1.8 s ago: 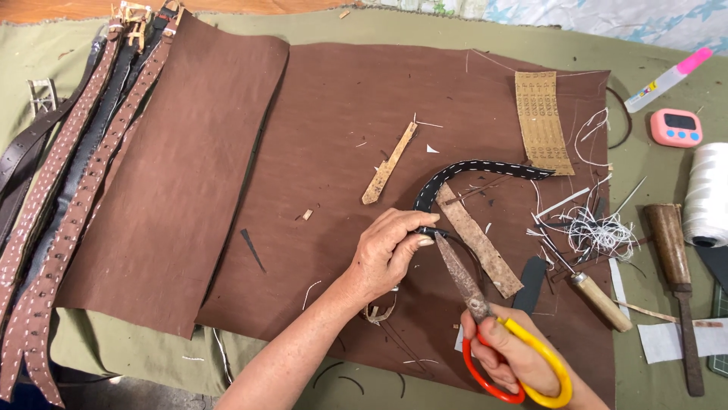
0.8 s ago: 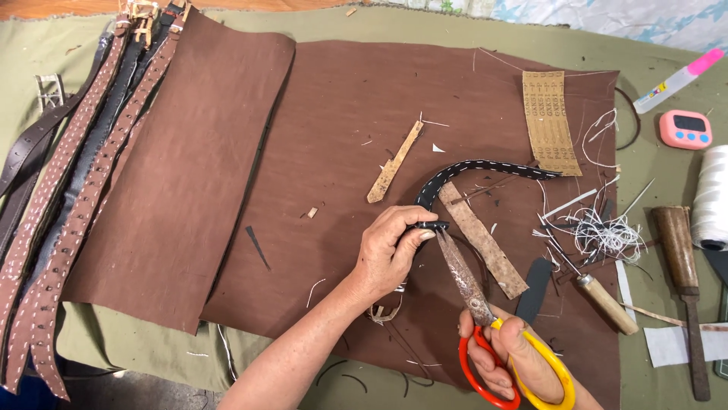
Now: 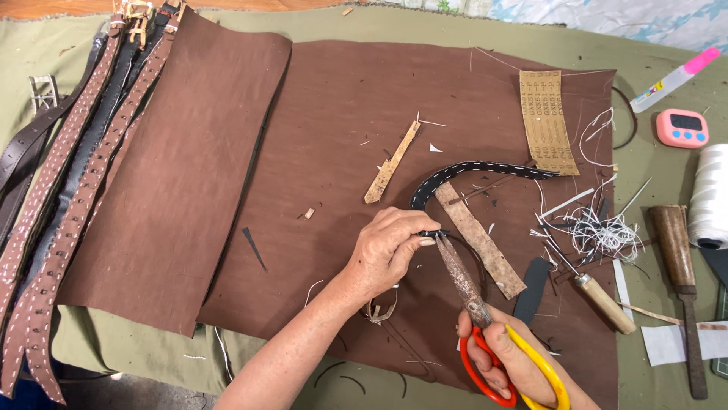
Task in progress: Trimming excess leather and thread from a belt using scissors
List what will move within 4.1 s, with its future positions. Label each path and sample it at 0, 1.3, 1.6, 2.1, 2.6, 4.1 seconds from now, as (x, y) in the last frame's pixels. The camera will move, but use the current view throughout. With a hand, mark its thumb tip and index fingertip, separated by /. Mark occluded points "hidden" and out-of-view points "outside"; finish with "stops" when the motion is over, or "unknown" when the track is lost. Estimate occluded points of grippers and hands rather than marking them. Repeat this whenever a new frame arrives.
scissors with red and yellow handles: (480, 313) (484, 307) (486, 310) (481, 312) (476, 307) (490, 299)
right hand: (494, 325)/(458, 334) (509, 329)/(464, 327) (527, 318)/(469, 338) (524, 311)/(472, 346) (514, 303)/(468, 340) (467, 323)/(492, 280)

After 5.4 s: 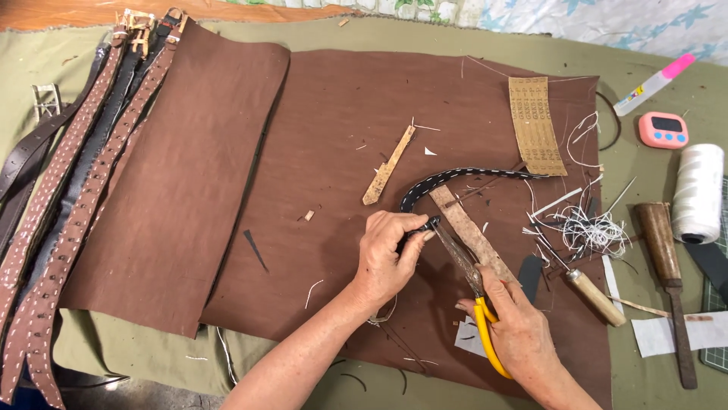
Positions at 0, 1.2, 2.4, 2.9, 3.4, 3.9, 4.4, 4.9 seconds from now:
scissors with red and yellow handles: (478, 287) (472, 286) (474, 288) (476, 287) (475, 288) (474, 287) (528, 266) (501, 276)
black leather belt with white stitching: (409, 200) (403, 201) (405, 202) (405, 203) (403, 203) (399, 203) (410, 200) (425, 216)
left hand: (428, 232)/(424, 222) (420, 227)/(418, 220) (430, 233)/(422, 228) (430, 233)/(420, 228) (427, 231)/(422, 230) (430, 232)/(422, 230) (428, 232)/(423, 220) (456, 263)/(447, 255)
right hand: (463, 308)/(479, 269) (455, 310)/(467, 279) (449, 311)/(480, 273) (451, 311)/(481, 272) (451, 311)/(482, 271) (455, 306)/(482, 274) (515, 273)/(502, 261) (461, 304)/(477, 274)

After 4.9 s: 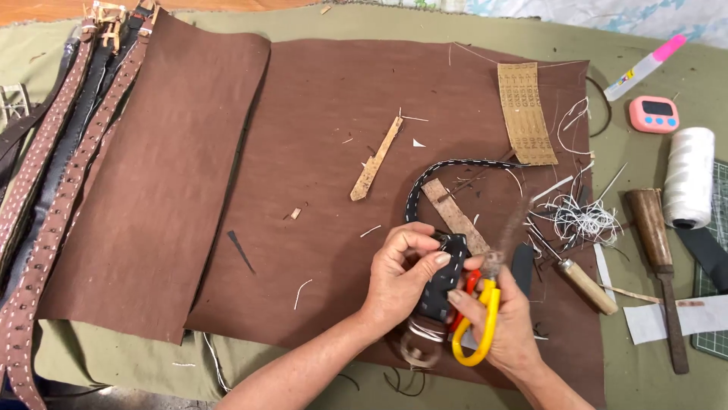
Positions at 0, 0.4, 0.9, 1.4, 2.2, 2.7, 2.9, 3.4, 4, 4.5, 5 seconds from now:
scissors with red and yellow handles: (491, 269) (496, 280) (468, 286) (460, 291) (468, 282) (473, 285) (467, 296) (466, 288) (458, 303) stops
black leather belt with white stitching: (412, 210) (407, 224) (403, 202) (408, 203) (394, 208) (416, 208) (407, 204) (392, 201) (412, 214) (411, 213) (413, 208)
left hand: (445, 258)/(435, 250) (431, 236)/(424, 266) (395, 211)/(401, 205) (400, 214)/(407, 205) (389, 215)/(397, 214) (406, 220)/(413, 228) (396, 212)/(404, 215) (386, 207)/(393, 203) (402, 226)/(413, 231) (396, 217)/(410, 229) (408, 229)/(417, 215)
right hand: (451, 298)/(467, 267) (455, 312)/(469, 279) (494, 306)/(439, 291) (502, 306)/(435, 300) (504, 295)/(445, 292) (508, 308)/(447, 293) (507, 317)/(443, 306) (505, 310)/(443, 298) (487, 331)/(435, 309) stops

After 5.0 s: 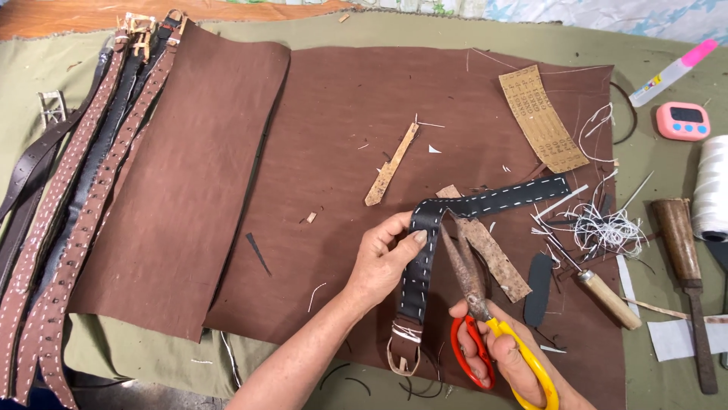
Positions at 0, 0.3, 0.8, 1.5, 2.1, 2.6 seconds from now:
left hand: (423, 233)/(433, 220) (421, 229)/(422, 215) (424, 236)/(429, 217) (419, 238)/(431, 222) (427, 241)/(432, 225) (430, 244)/(431, 237)
right hand: (506, 334)/(452, 313) (509, 336)/(452, 316) (512, 335)/(447, 317) (471, 333)/(460, 308) (519, 301)/(460, 337) (464, 333)/(477, 333)

